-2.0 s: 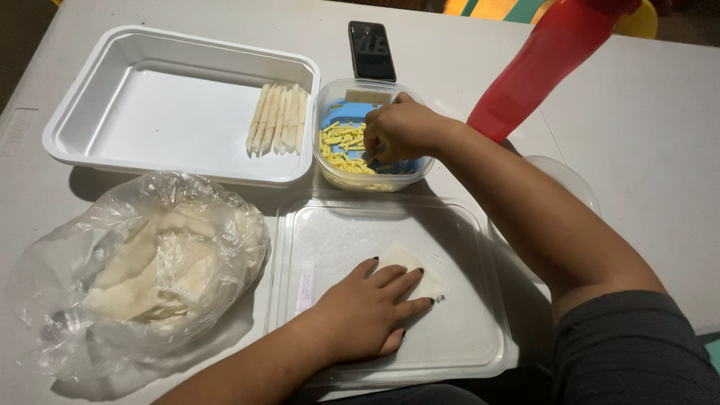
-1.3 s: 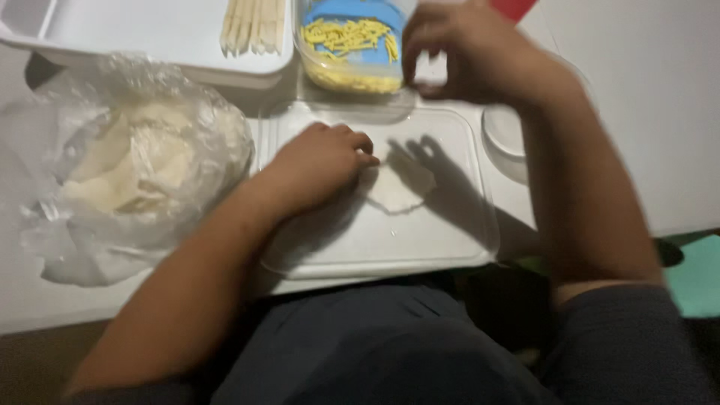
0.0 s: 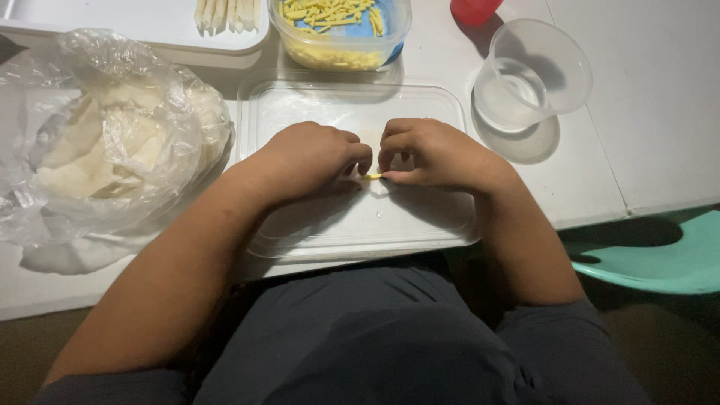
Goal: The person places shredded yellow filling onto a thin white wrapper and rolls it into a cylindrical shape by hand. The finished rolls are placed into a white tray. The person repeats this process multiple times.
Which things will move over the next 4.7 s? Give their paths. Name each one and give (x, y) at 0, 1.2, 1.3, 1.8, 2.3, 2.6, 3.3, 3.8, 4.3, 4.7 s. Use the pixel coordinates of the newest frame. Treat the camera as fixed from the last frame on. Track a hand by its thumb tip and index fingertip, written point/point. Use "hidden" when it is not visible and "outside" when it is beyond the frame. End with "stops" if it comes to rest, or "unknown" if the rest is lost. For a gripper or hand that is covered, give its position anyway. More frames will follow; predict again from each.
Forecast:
left hand: (356, 188)/(357, 173) (358, 169)/(355, 170) (360, 170)/(357, 167) (364, 176)/(364, 158) (357, 169)/(355, 168) (358, 169)/(356, 166) (371, 179)/(353, 168) (363, 172)/(357, 166) (365, 171)/(360, 162) (362, 166)/(363, 157)
right hand: (386, 181)/(387, 172) (393, 175)/(393, 168) (392, 175)/(391, 162) (387, 172)/(387, 161) (391, 174)/(389, 167) (391, 187)/(386, 167) (390, 176)/(391, 170) (392, 175)/(391, 163) (392, 167)/(392, 158) (391, 167)/(389, 157)

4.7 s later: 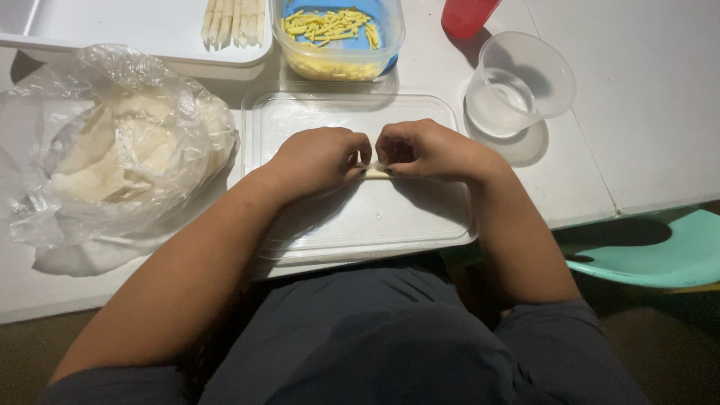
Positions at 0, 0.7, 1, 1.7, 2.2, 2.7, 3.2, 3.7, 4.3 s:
left hand: (361, 170)/(362, 162) (357, 179)/(356, 174) (354, 174)/(352, 176) (360, 171)/(361, 173) (368, 173)/(364, 168) stops

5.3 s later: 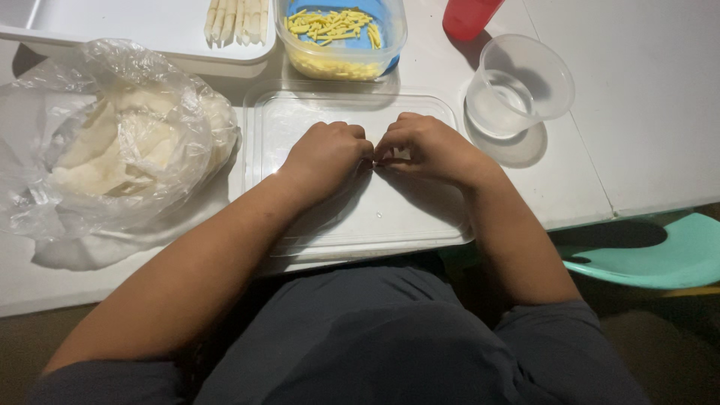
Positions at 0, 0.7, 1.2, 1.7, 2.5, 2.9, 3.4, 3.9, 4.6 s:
left hand: (362, 163)/(365, 163) (342, 157)/(343, 150) (357, 165)/(358, 166) (358, 164)/(358, 165) (366, 166)/(363, 160) (361, 164)/(362, 164) (359, 162)/(362, 160) stops
right hand: (383, 169)/(380, 160) (381, 171)/(377, 163) (391, 158)/(380, 149) (411, 164)/(405, 155) (383, 169)/(379, 162) (384, 167)/(378, 157) (381, 165)/(380, 160) (382, 167)/(383, 159) (383, 164)/(381, 153)

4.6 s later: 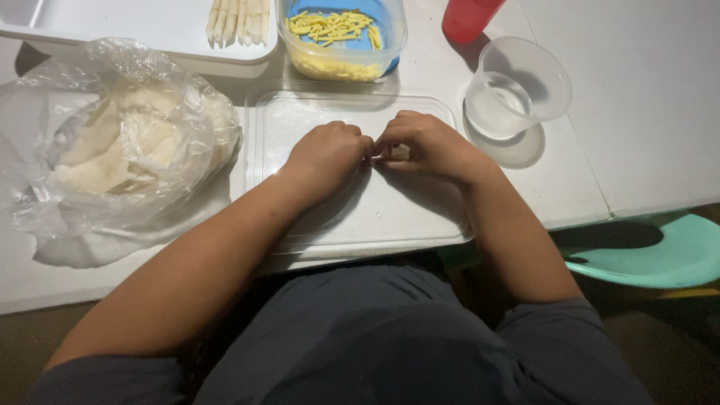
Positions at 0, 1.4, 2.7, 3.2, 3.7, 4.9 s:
left hand: (362, 161)/(365, 160) (365, 159)/(369, 158) (387, 155)/(382, 154) unknown
right hand: (382, 166)/(380, 155) (391, 167)/(388, 158) (395, 172)/(403, 166) (386, 163)/(390, 152) (382, 126)/(385, 131) (378, 157)/(373, 148)

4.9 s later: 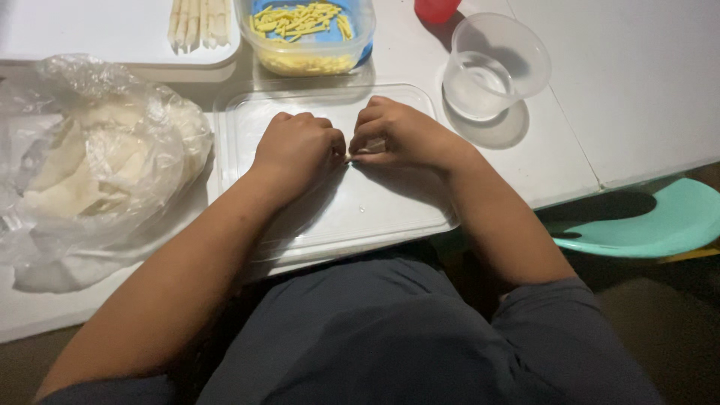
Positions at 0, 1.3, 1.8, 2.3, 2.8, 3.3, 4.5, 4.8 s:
thin white wrapper: (349, 158) (348, 153) (347, 150) (347, 148) (346, 147) stops
left hand: (338, 158)/(335, 157) (332, 154)/(334, 153) (329, 150)/(333, 150) (331, 152)/(330, 150) (330, 147)/(334, 146) (330, 148)/(333, 148) (342, 140)/(336, 145) (340, 140)/(336, 144)
right hand: (360, 163)/(354, 153) (361, 159)/(354, 150) (359, 155)/(354, 147) (358, 152)/(351, 144) (361, 151)/(352, 144) (360, 147)/(353, 141) (357, 141)/(357, 136) (357, 139)/(354, 134)

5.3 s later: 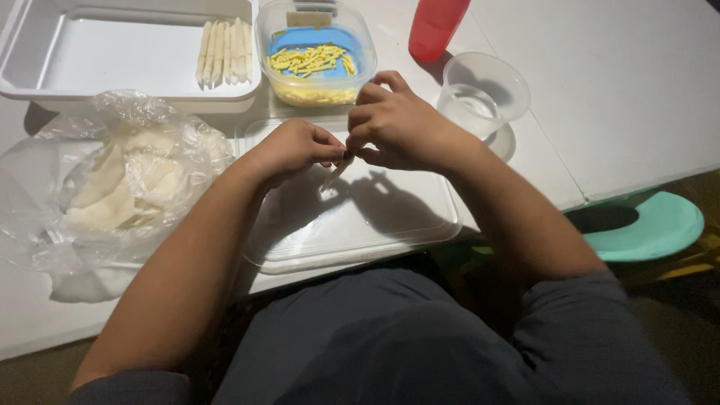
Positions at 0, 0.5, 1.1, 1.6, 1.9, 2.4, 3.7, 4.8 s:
thin white wrapper: (344, 164) (345, 139) (340, 109) (329, 92) (328, 90) (330, 88) (325, 95) (185, 18)
left hand: (343, 156)/(342, 157) (339, 141)/(341, 144) (335, 115)/(336, 118) (324, 104)/(330, 101) (325, 104)/(331, 99) (327, 105)/(331, 98) (318, 99)/(330, 95) (166, 11)/outside
right hand: (360, 158)/(356, 155) (441, 71)/(430, 49) (464, 80)/(449, 54) (354, 157)/(361, 79) (353, 157)/(379, 70) (346, 161)/(371, 74) (347, 165)/(372, 73) (413, 126)/(418, 77)

